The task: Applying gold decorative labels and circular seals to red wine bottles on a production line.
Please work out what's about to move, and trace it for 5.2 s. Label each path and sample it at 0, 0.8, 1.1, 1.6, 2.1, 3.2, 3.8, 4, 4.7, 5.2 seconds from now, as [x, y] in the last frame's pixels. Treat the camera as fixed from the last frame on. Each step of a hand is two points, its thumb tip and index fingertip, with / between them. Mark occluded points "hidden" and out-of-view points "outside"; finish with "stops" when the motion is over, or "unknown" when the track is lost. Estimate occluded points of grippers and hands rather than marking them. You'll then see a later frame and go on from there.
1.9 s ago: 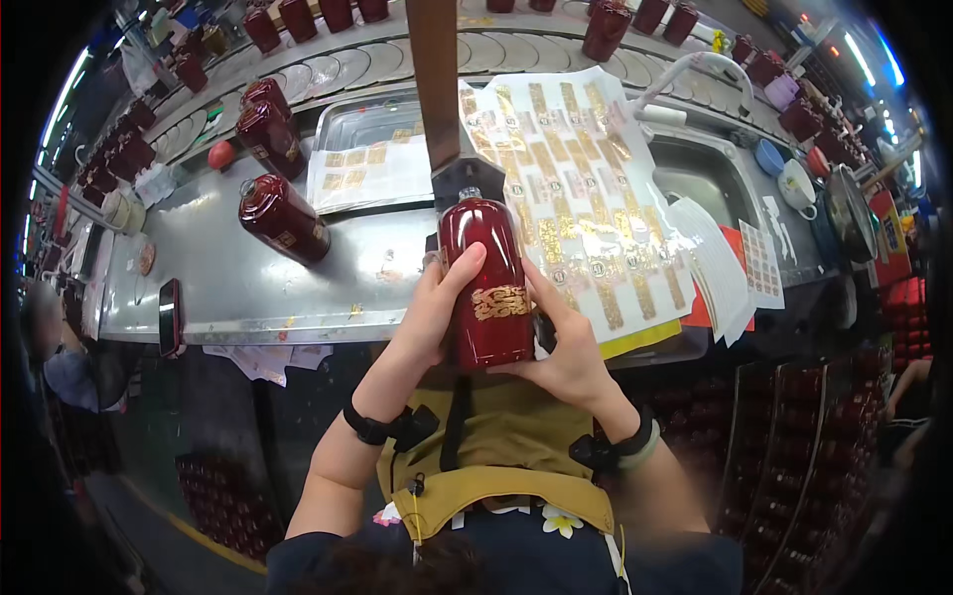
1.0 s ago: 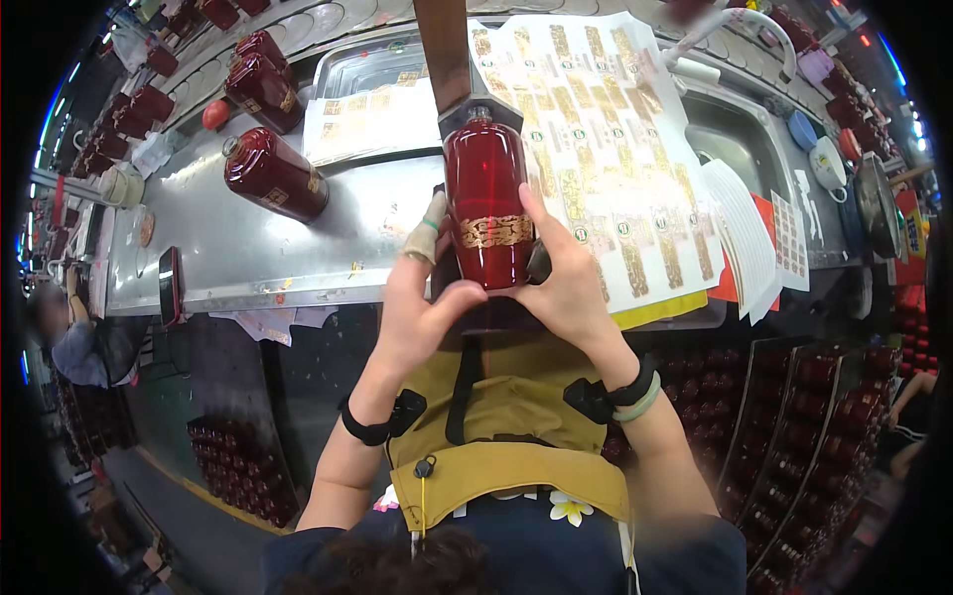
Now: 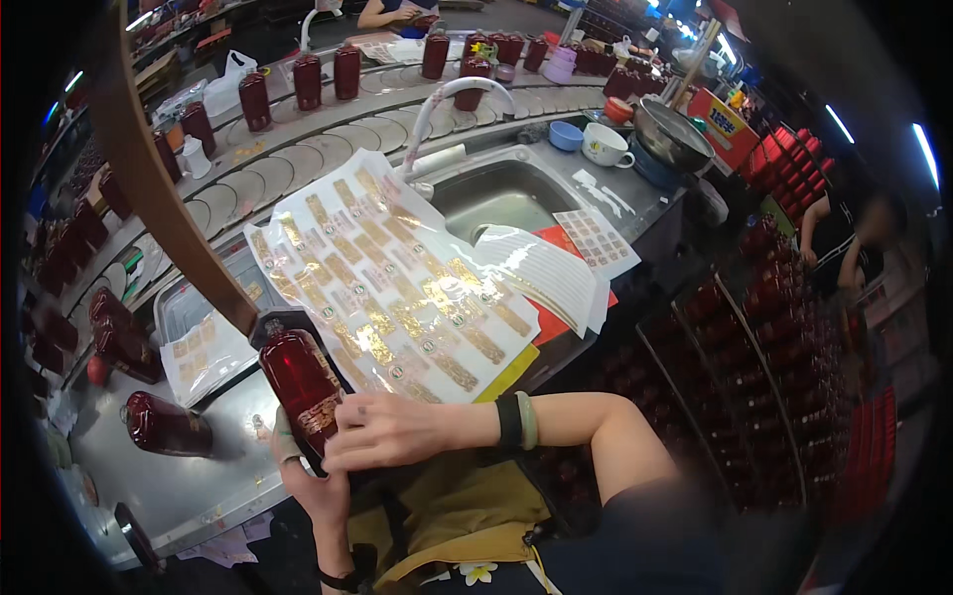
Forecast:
thin gold strip: hidden hidden hidden hidden [525, 222] [427, 358] [404, 374] [398, 380] [391, 408] [355, 445]
small dark scraper: hidden hidden hidden hidden hidden [477, 353] [453, 371] [453, 377] [446, 396] [410, 428]
left hand: [340, 446]/[273, 410] [342, 450]/[279, 410] [344, 449]/[281, 411] [349, 446]/[281, 402] [350, 449]/[341, 436] [341, 453]/[297, 420] [362, 450]/[349, 401] [365, 449]/[336, 400] [345, 441]/[285, 408] [353, 455]/[293, 416]
right hand: [352, 458]/[331, 456] [509, 273]/[526, 263] [521, 239]/[535, 229] [518, 226]/[531, 231] [527, 214]/[534, 222] [438, 361]/[442, 363] [415, 377]/[417, 378] [412, 384]/[412, 383] [402, 409]/[405, 409] [368, 441]/[371, 439]

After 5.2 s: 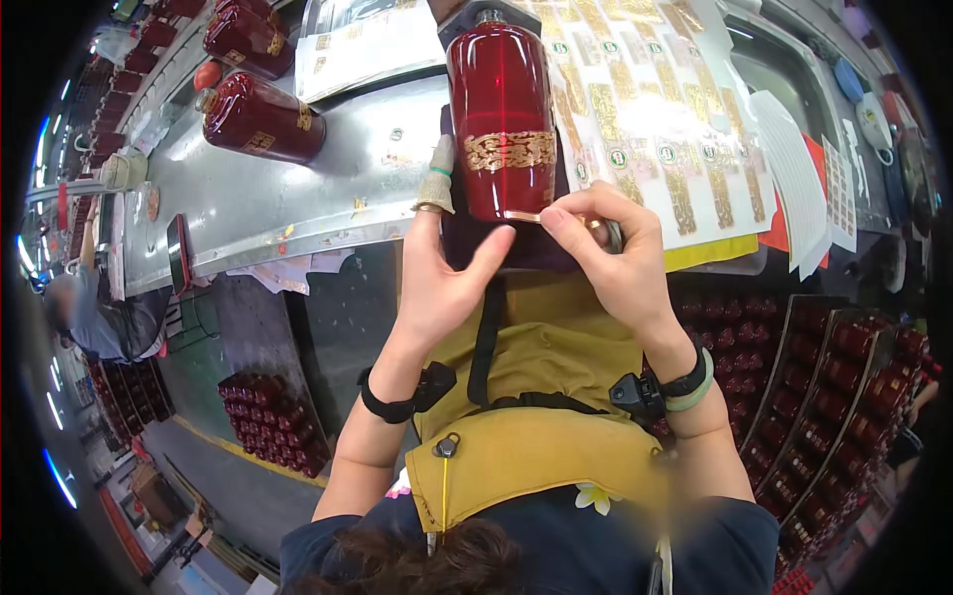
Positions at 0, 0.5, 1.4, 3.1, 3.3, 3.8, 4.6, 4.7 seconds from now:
thin gold strip: [523, 216] [521, 214] [519, 215] [537, 209] [531, 211] [545, 208] [542, 209] [530, 211]
small dark scraper: [610, 235] [608, 229] [603, 229] [631, 223] stops
left hand: [505, 226]/[453, 143] [497, 206]/[452, 145] [498, 209]/[460, 151] [495, 209]/[501, 200] [485, 207]/[484, 196] [502, 218]/[514, 202] [503, 211]/[501, 192] [487, 207]/[476, 186]
right hand: [546, 220]/[548, 219] [544, 217]/[555, 217] [544, 215]/[556, 215] [567, 213]/[576, 212] stops

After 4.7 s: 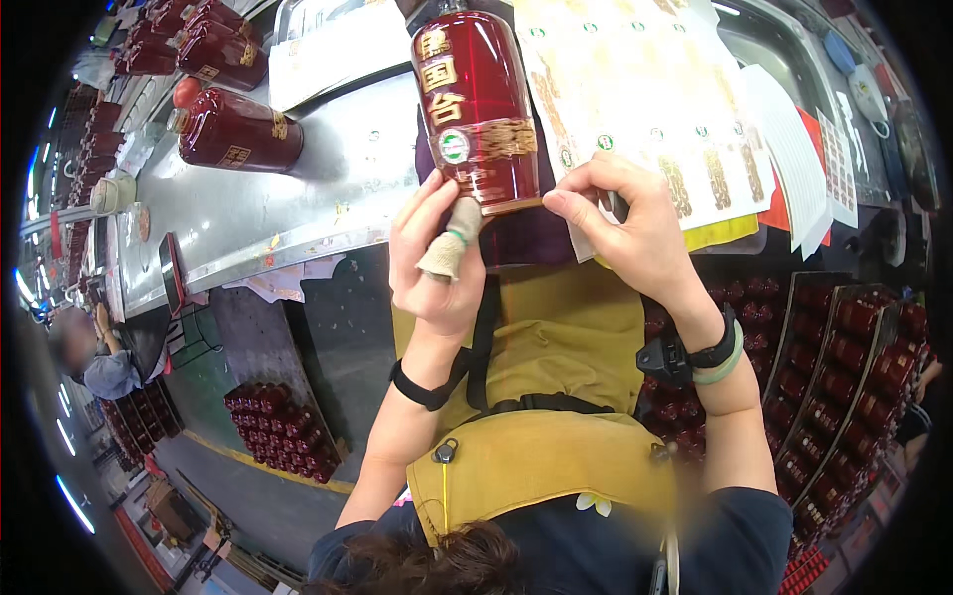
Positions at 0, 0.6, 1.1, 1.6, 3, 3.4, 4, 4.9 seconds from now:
thin gold strip: [514, 205] [533, 199] [519, 205] [511, 206] [506, 207] [514, 204] [499, 206] [489, 206]
small dark scraper: [615, 207] [618, 203] [615, 207] [614, 208] [603, 206] [603, 198] [586, 196] [559, 219]
left hand: [469, 204]/[454, 184] [488, 212]/[488, 195] [471, 209]/[468, 192] [466, 209]/[451, 187] [462, 213]/[452, 187] [474, 205]/[476, 192] [457, 217]/[444, 190] [468, 208]/[484, 159]
right hand: [552, 202]/[566, 199] [554, 197]/[565, 197] [553, 201]/[562, 199] [548, 202]/[560, 201] [539, 201]/[552, 198] [541, 196]/[556, 191] [526, 193]/[540, 188] [527, 199]/[530, 186]

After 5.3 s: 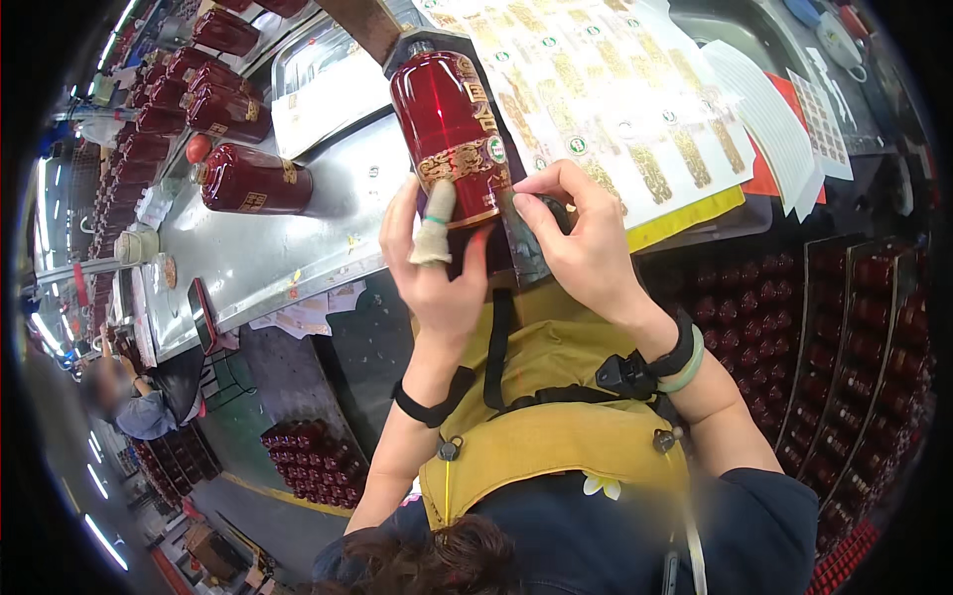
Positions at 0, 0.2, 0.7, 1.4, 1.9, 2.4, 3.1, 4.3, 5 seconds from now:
red bottle with gold labels: [448, 135] [448, 138] [447, 136] [447, 137] [451, 139] [450, 148] [690, 270] [669, 396] hidden
small dark scraper: [551, 217] [551, 215] [554, 214] [555, 212] [559, 222] [645, 215] [827, 213] hidden hidden
left hand: [472, 225]/[447, 185] [460, 219]/[449, 183] [464, 217]/[446, 183] [464, 221]/[439, 185] [455, 230]/[430, 196] [420, 110]/[428, 103] [679, 337]/[678, 178] [623, 298]/[649, 262] [200, 246]/[172, 223]
right hand: [523, 202]/[526, 193] [524, 200]/[527, 194] [524, 198]/[527, 193] [532, 195]/[535, 189] [531, 202]/[536, 198] [531, 161]/[517, 149] [763, 220]/[789, 189] [668, 401]/[665, 402] [787, 335]/[785, 327]

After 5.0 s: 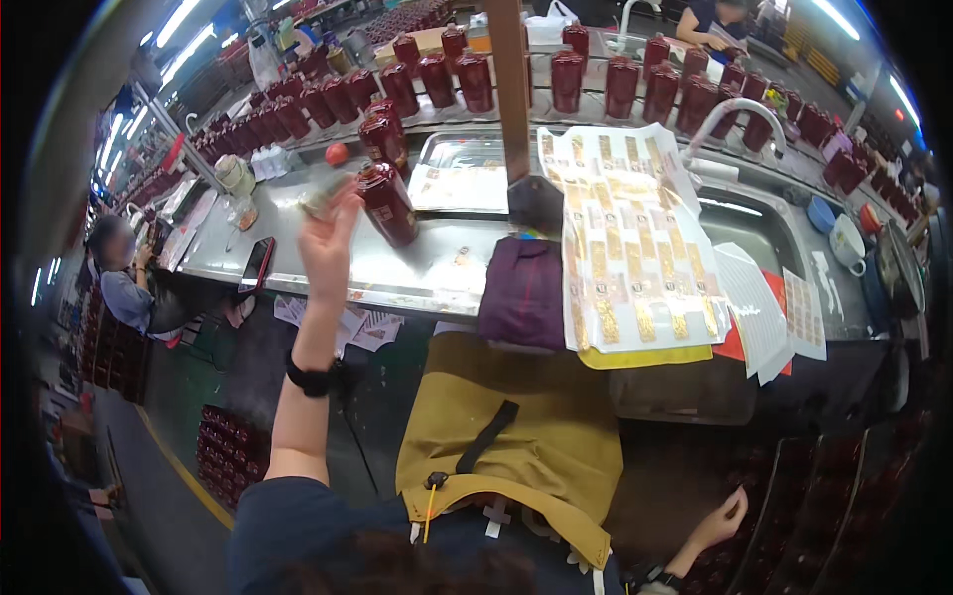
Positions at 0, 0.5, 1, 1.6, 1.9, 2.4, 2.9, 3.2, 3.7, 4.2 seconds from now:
red bottle with gold labels: [387, 204] [382, 208] [537, 266] [531, 248] stops
thin gold strip: hidden hidden hidden hidden hidden hidden [728, 246] [680, 277] [616, 291] [568, 297]
small dark scraper: hidden hidden hidden hidden hidden hidden [764, 267] [722, 301] [659, 306] [623, 315]
left hand: [354, 204]/[345, 177] [387, 199]/[367, 193] [529, 239]/[537, 245] [517, 271]/[496, 228] [522, 319]/[502, 241] [520, 324]/[498, 244] [532, 312]/[497, 246] [523, 308]/[516, 246] [523, 307]/[506, 256] [532, 314]/[500, 261]
right hand: [737, 496]/[736, 491] [599, 308]/[603, 279] [519, 329]/[572, 245] [597, 308]/[610, 276] [735, 292]/[746, 294] [748, 274]/[758, 263] [742, 261]/[737, 264] [697, 292]/[691, 293] [626, 298]/[621, 302] [580, 305]/[583, 307]

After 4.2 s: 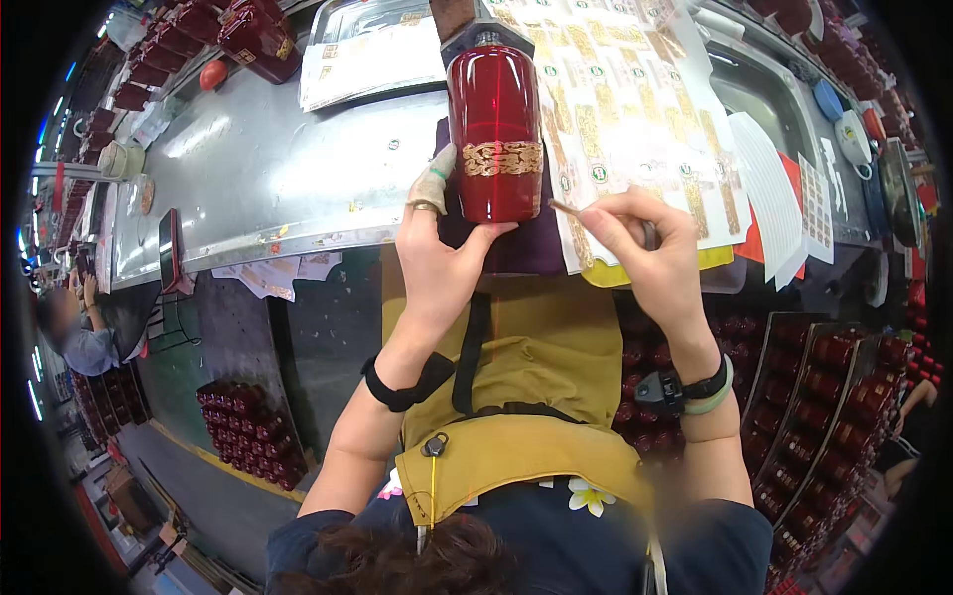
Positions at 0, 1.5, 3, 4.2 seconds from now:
thin gold strip: [564, 207] [505, 222] [512, 219] [519, 220]
small dark scraper: [649, 235] [589, 232] [593, 231] [614, 227]
left hand: [510, 225]/[448, 156] [481, 213]/[446, 162] [470, 223]/[477, 207] [470, 219]/[473, 206]
right hand: [584, 220]/[587, 218] [527, 222]/[538, 228] [535, 220]/[544, 225] [556, 218]/[565, 221]

